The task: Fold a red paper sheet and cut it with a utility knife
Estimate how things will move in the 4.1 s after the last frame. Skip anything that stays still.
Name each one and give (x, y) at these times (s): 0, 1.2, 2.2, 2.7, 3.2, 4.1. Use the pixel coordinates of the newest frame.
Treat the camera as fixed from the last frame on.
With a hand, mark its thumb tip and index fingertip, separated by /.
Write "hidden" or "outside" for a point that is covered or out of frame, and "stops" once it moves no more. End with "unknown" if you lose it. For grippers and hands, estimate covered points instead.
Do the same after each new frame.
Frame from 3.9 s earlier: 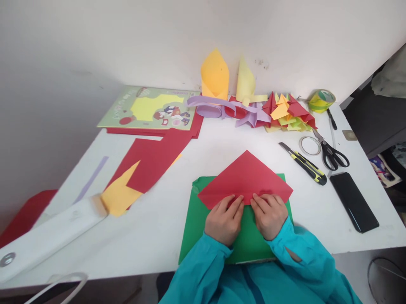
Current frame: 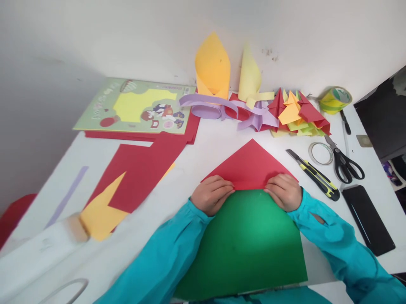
left hand: (233, 192)/(237, 191) (228, 185)/(232, 184) (225, 182)/(224, 188) (226, 180)/(224, 188) (259, 207)/(256, 189) (258, 206)/(251, 182)
right hand: (265, 190)/(264, 190) (267, 183)/(268, 183) (270, 180)/(273, 183) (269, 177)/(273, 182) stops

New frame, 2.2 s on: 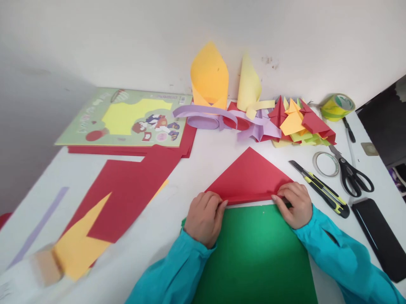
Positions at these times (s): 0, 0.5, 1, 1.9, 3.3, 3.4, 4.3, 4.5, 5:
left hand: (225, 200)/(223, 207) (226, 199)/(223, 207) (263, 228)/(259, 208) (261, 227)/(253, 198) stops

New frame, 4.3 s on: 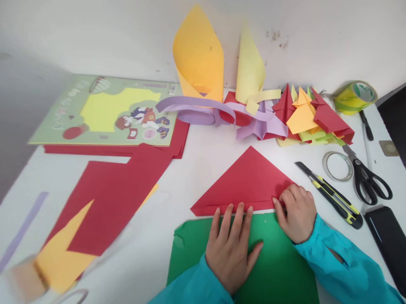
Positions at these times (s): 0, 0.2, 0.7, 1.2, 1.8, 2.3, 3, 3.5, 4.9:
left hand: (260, 238)/(252, 209) (260, 238)/(252, 208) (263, 239)/(252, 208) (269, 236)/(260, 204) (270, 234)/(264, 204) (268, 233)/(263, 204) stops
right hand: (275, 198)/(280, 204) (275, 198)/(281, 204) (275, 198)/(280, 203) (276, 197)/(280, 203) (285, 199)/(293, 202) (290, 196)/(296, 202) (268, 218)/(264, 206) (276, 219)/(271, 206) (307, 209)/(305, 203)

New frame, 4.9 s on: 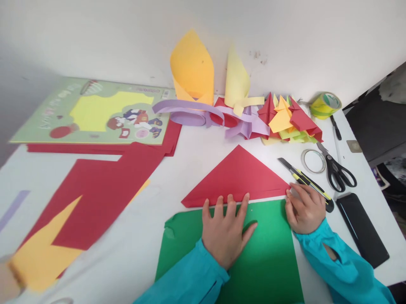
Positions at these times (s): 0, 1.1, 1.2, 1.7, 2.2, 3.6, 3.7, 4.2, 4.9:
left hand: (254, 219)/(248, 195) (254, 223)/(245, 196) (255, 223)/(245, 196) (253, 227)/(238, 199) (252, 227)/(238, 198) (248, 224)/(237, 200) (246, 223)/(235, 200) (224, 216)/(214, 202) (207, 204)/(194, 204)
right hand: (288, 198)/(286, 193) (248, 201)/(250, 203) (248, 200)/(248, 200) (244, 197)/(246, 198) (241, 193)/(246, 194) stops

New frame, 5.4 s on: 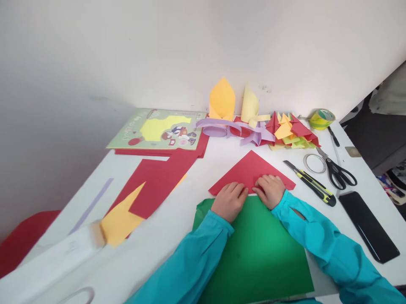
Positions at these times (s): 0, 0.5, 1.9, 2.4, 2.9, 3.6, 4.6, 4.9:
red triangular folded paper: (252, 174) (251, 176) (256, 173) (261, 169) (246, 177) (228, 174) (249, 176) (248, 176)
left hand: (247, 193)/(247, 191) (249, 193)/(249, 193) (232, 189)/(230, 196) (220, 183)/(221, 188) (246, 195)/(247, 197) (225, 185)/(229, 186) (247, 196)/(251, 194) (249, 197)/(254, 195)
right hand: (253, 187)/(257, 187) (251, 192)/(253, 196) (260, 188)/(257, 188) (264, 183)/(260, 183) (249, 195)/(248, 196) (277, 179)/(272, 177) (255, 195)/(249, 192) (254, 195)/(250, 194)

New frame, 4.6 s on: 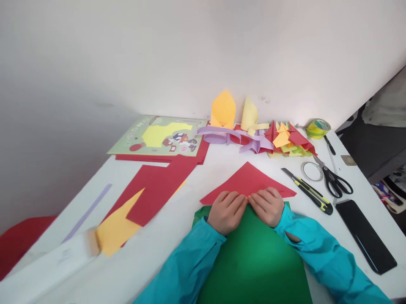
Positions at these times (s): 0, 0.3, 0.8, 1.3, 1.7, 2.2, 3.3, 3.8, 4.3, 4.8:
red triangular folded paper: (247, 183) (246, 183) (247, 182) (247, 183) (251, 181) (256, 178) (243, 186) (243, 185) (244, 184) (229, 180)
left hand: (245, 203)/(250, 202) (247, 205)/(252, 203) (246, 204)/(252, 201) (245, 202)/(251, 201) (239, 198)/(245, 197) (223, 190)/(228, 191) (243, 203)/(248, 202) (246, 205)/(249, 204) (245, 202)/(248, 202) (232, 195)/(238, 195)
right hand: (253, 202)/(248, 199) (253, 202)/(249, 201) (253, 201)/(248, 200) (254, 200)/(250, 198) (257, 196)/(253, 195) (265, 192)/(260, 189) (254, 202)/(251, 201) (250, 206)/(248, 205) (252, 204)/(247, 202) (264, 191)/(259, 189)

